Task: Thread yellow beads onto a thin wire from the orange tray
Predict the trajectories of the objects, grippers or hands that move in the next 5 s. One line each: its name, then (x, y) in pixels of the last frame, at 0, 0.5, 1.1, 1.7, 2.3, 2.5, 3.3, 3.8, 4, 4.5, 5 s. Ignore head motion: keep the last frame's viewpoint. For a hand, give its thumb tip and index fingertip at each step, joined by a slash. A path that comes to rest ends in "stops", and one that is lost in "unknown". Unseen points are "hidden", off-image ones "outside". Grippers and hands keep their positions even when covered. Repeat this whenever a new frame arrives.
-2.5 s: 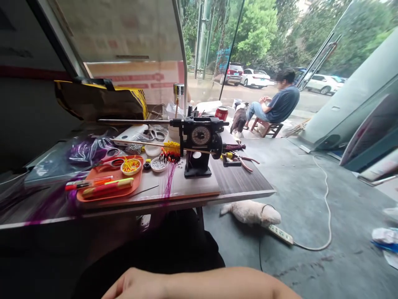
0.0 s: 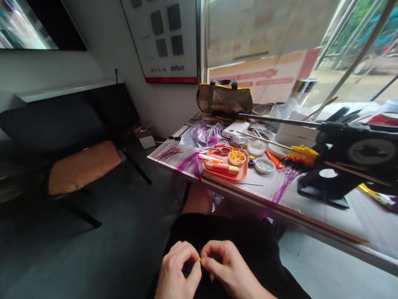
thin line with yellow beads: (200, 260) (199, 258) (201, 247) (201, 249) (200, 253) stops
left hand: (195, 259)/(198, 271) (198, 248)/(198, 251) (201, 249)/(196, 258) (202, 257)/(199, 259) (195, 242)/(199, 254) (196, 247)/(197, 244) (196, 255)/(196, 253) (195, 258)/(194, 255) (195, 255)/(195, 252) (201, 254)/(198, 253) (195, 244)/(194, 242)
right hand: (203, 262)/(204, 267) (204, 260)/(204, 270) (207, 248)/(204, 256) (205, 249)/(203, 258) (205, 252)/(202, 265) (205, 251)/(202, 262) (207, 251)/(203, 260) (206, 252)/(203, 261) (206, 255)/(201, 265) stops

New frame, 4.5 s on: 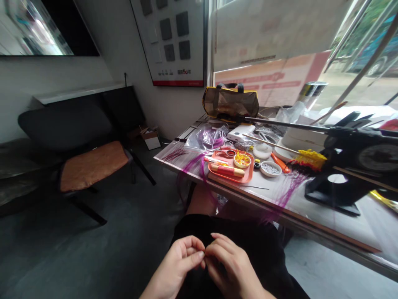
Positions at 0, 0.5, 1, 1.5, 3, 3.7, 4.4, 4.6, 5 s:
thin line with yellow beads: (205, 252) (205, 252) (204, 249) (204, 246) (207, 238) (205, 246) (205, 243) (206, 244) (207, 246)
left hand: (207, 253)/(204, 252) (201, 243)/(200, 241) (204, 247)/(205, 260) (201, 246)/(204, 259) (210, 255)/(210, 266) (205, 235)/(201, 253) (204, 232)/(206, 245) (204, 231)/(204, 249) (205, 238)/(202, 259)
right hand: (211, 255)/(206, 266) (210, 256)/(207, 265) (206, 251)/(204, 261) (205, 246)/(205, 261) (207, 240)/(206, 251) (208, 248)/(203, 248) (207, 246)/(205, 252) (208, 245)/(208, 252) (210, 246)/(207, 249)

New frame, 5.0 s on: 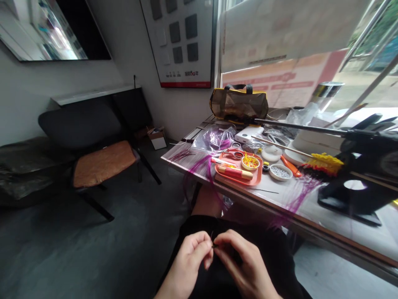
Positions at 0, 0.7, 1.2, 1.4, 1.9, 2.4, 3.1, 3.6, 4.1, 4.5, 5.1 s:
thin line with yellow beads: (214, 246) (214, 250) (214, 253) (214, 251) hidden hidden hidden hidden (214, 250) (214, 249) (213, 223)
left hand: (212, 238)/(209, 258) (214, 237)/(206, 255) (210, 252)/(213, 270) (208, 238)/(204, 260) (209, 239)/(205, 259) (211, 244)/(211, 265) (214, 241)/(210, 254) (212, 238)/(215, 252) (214, 243)/(210, 261) (213, 244)/(208, 263) (203, 221)/(201, 240)
right hand: (217, 247)/(215, 249) (219, 250)/(211, 252) (216, 261)/(219, 262) (217, 250)/(217, 254) (216, 251)/(210, 254) (212, 248)/(218, 258) (214, 254)/(214, 260) (215, 253)/(216, 259) (216, 253)/(214, 258) (215, 247)/(215, 261) (241, 165)/(241, 170)

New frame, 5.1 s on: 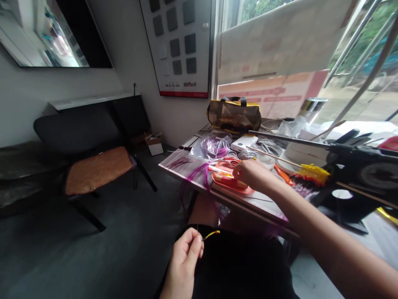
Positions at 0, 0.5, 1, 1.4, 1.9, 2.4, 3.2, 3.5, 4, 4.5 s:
thin line with yellow beads: (211, 234) (207, 232) (213, 242) (210, 241) (205, 239) (202, 238) hidden hidden hidden hidden
green-handled needle tool: (233, 184) (239, 172) (243, 240) (232, 261) (231, 268) (218, 257) (222, 239) (228, 230) (230, 228) (252, 234)
wooden rod with red grip: (231, 184) (231, 184) (231, 184) (231, 184) (231, 184) (231, 184) (231, 184) (231, 184) (237, 182) (220, 241)
left hand: (201, 231)/(199, 252) (198, 229)/(198, 250) (205, 239)/(203, 259) (213, 243)/(214, 262) (213, 250)/(215, 267) (197, 241)/(200, 252) (212, 246)/(217, 242) (215, 166)/(218, 165) (234, 191)/(234, 186) (235, 262)/(223, 250)
right hand: (238, 175)/(238, 179) (239, 176)/(243, 182) (220, 237)/(217, 242) (215, 251)/(212, 255) (217, 253)/(213, 258) (222, 262)/(210, 253) (224, 242)/(217, 255) (227, 231)/(221, 243) (232, 231)/(225, 243) (248, 220)/(246, 237)

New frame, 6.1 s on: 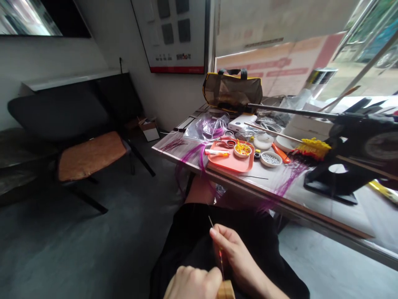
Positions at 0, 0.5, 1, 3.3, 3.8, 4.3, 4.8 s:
green-handled needle tool: (214, 229) (208, 255) (209, 238) hidden hidden (242, 217) (241, 197)
wooden rod with red grip: (223, 290) (221, 285) (220, 280) (161, 146) (164, 178) (216, 130) (205, 138)
left hand: (229, 292)/outside (228, 267)/(224, 275) (229, 287)/(219, 295) (155, 131)/(149, 127) (169, 161)/(172, 165) (222, 149)/(223, 143) (217, 193)/(225, 197)
right hand: (210, 228)/(220, 246) (203, 255)/(222, 262) (204, 237)/(217, 250) (285, 200)/(283, 221) unknown

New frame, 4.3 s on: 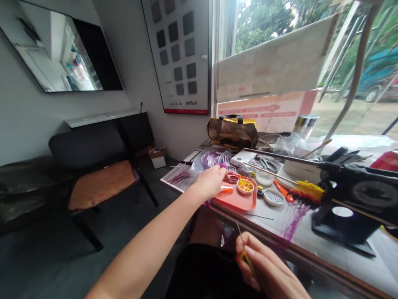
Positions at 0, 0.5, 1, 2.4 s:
thin line with yellow beads: hidden (236, 236) (231, 236) (200, 231)
green-handled needle tool: (249, 262) (247, 241) (239, 241) (234, 200)
wooden rod with red grip: (223, 168) (213, 175) stops
left hand: (229, 186)/(229, 181) (226, 233)/(234, 238) (224, 237)/(225, 252) (199, 228)/(198, 228)
right hand: (240, 243)/(235, 250) (243, 225)/(237, 232) (236, 225)/(232, 232) (232, 169)/(235, 166)

